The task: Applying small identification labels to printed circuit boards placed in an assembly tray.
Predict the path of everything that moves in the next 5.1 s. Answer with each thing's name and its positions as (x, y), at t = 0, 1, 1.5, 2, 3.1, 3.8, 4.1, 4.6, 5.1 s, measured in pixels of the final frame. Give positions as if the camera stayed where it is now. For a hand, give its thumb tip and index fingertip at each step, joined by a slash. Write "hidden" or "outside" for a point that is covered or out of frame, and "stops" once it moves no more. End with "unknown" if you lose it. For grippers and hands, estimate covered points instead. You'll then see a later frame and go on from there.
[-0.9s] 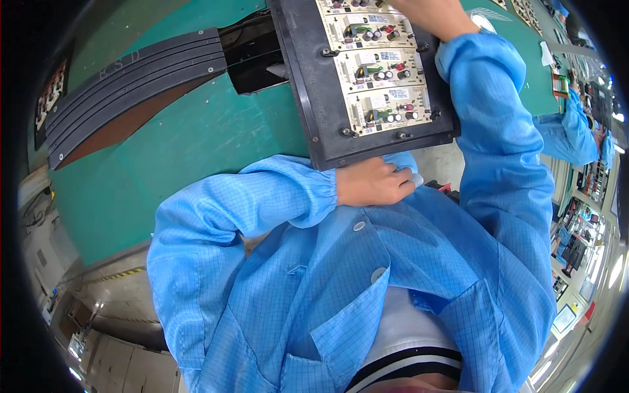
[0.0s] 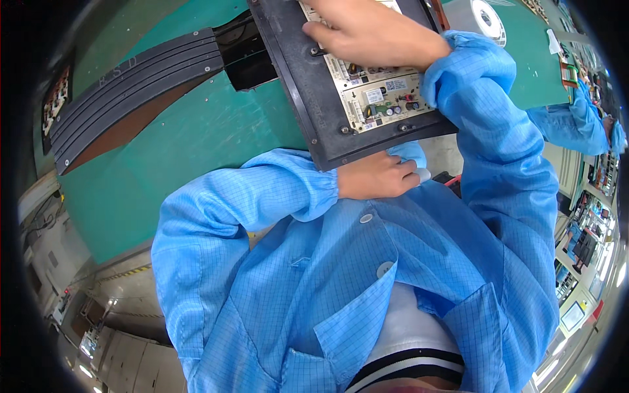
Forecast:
cream circuit board panel: (368, 67) (368, 67) (368, 67) (368, 67) (368, 67) (374, 39) hidden hidden hidden
left hand: (400, 180)/(419, 169) (406, 181)/(407, 171) (405, 181)/(411, 172) (399, 180)/(406, 173) (416, 179)/(436, 162) (394, 180)/(409, 172) (402, 178)/(408, 171) (398, 180)/(402, 170) (421, 200)/(412, 190)
right hand: (318, 18)/outside (351, 153)/(315, 67) (366, 116)/(352, 41) (418, 30)/outside (381, 156)/(358, 131) (375, 139)/(382, 93) outside outside (440, 205)/(443, 185)

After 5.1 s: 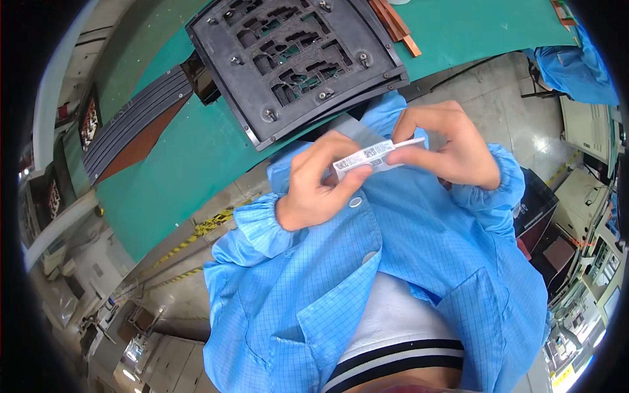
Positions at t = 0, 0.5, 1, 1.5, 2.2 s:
long label backing strip: (368, 152) (369, 158) (359, 170) (379, 172) (492, 103)
small white barcode label: (378, 150) (348, 122) (373, 134) (433, 150) hidden
left hand: (371, 167)/(360, 158) (358, 162)/(348, 159) (355, 204)/(347, 194) (354, 214)/(348, 194) (314, 144)/(314, 141)
right hand: (394, 170)/(396, 147) (373, 129)/(371, 118) (404, 189)/(386, 133) (436, 189)/(432, 149) (579, 164)/(586, 134)

